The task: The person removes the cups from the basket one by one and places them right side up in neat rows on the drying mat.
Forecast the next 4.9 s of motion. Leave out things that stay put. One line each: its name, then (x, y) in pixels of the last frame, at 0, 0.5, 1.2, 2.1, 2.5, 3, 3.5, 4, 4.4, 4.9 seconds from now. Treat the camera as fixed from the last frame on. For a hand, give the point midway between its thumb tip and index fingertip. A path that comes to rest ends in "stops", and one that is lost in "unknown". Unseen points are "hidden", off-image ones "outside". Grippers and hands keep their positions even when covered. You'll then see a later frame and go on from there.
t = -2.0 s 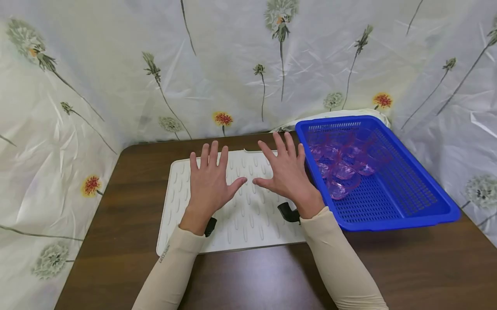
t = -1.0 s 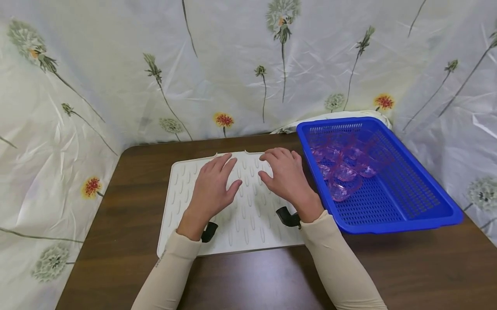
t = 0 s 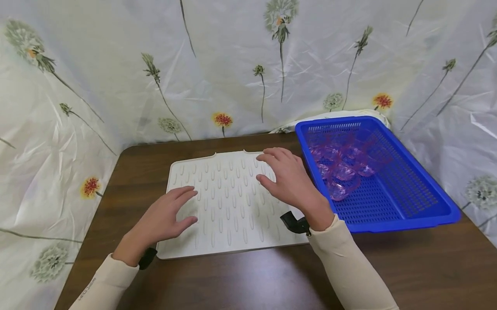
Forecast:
left hand: (208, 203) (185, 230) (183, 235) (184, 238) stops
right hand: (267, 168) (270, 167) (274, 167) (345, 163) (368, 171) (365, 179) (355, 181) (351, 179) (350, 181) (349, 184)

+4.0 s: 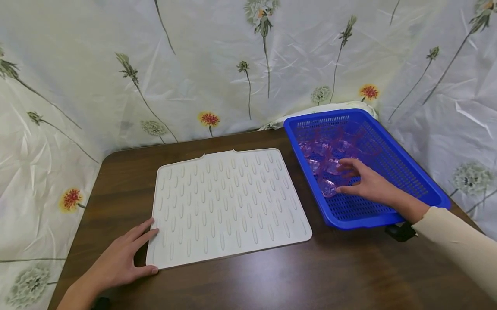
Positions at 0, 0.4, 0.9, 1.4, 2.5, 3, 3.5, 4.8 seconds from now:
translucent pink cup: (332, 182) (333, 182) (335, 184) (336, 185) (357, 158) (331, 144) (287, 141) (216, 149)
right hand: (341, 174) (340, 176) (339, 179) (341, 179) (358, 153) (334, 139) (293, 137) (225, 144)

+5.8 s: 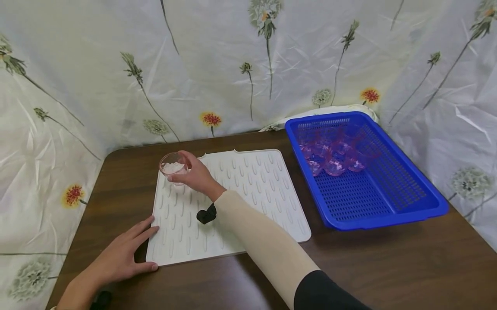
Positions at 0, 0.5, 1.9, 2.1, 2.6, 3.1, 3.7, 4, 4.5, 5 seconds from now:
right hand: (186, 163) (186, 165) (182, 166) (183, 166) (188, 164) (207, 146) (214, 142) (244, 142) (318, 136) (333, 140)

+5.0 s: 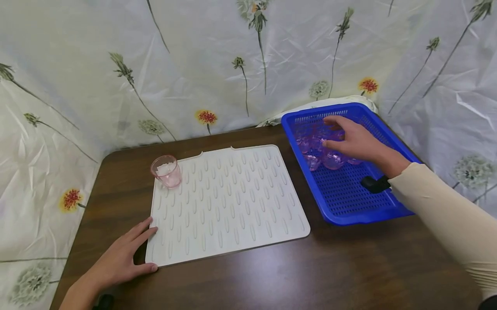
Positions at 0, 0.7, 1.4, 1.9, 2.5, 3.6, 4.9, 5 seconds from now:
translucent pink cup: (315, 158) (315, 158) (315, 158) (314, 156) (316, 156) (316, 154) (332, 122) (332, 122)
translucent pink cup: (335, 158) (335, 158) (332, 166) (333, 169) (339, 174) (342, 171) stops
right hand: (329, 134) (325, 148) (319, 149) (319, 151) (320, 152) (319, 155) (337, 122) (337, 121)

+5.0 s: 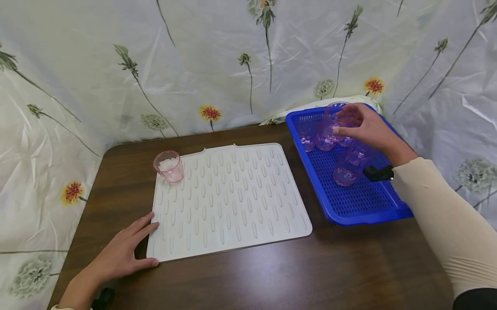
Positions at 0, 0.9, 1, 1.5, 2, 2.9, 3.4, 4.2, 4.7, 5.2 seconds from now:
translucent pink cup: (338, 121) (318, 91) (310, 91) (270, 101) (234, 126) (207, 153) (200, 158) stops
right hand: (343, 121) (325, 86) (316, 87) (278, 98) (243, 122) (216, 150) (211, 155) stops

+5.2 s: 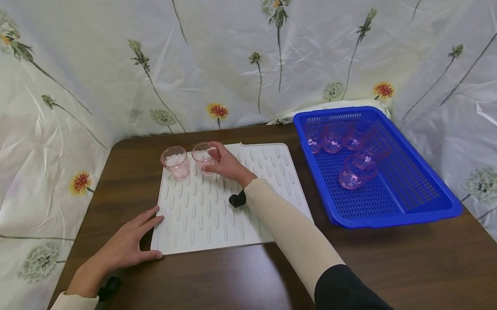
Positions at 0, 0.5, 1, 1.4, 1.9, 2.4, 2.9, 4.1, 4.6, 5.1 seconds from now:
right hand: (217, 155) (217, 155) (226, 146) (229, 139) (231, 148) (252, 149) (307, 135) (358, 154) (359, 163) (356, 166)

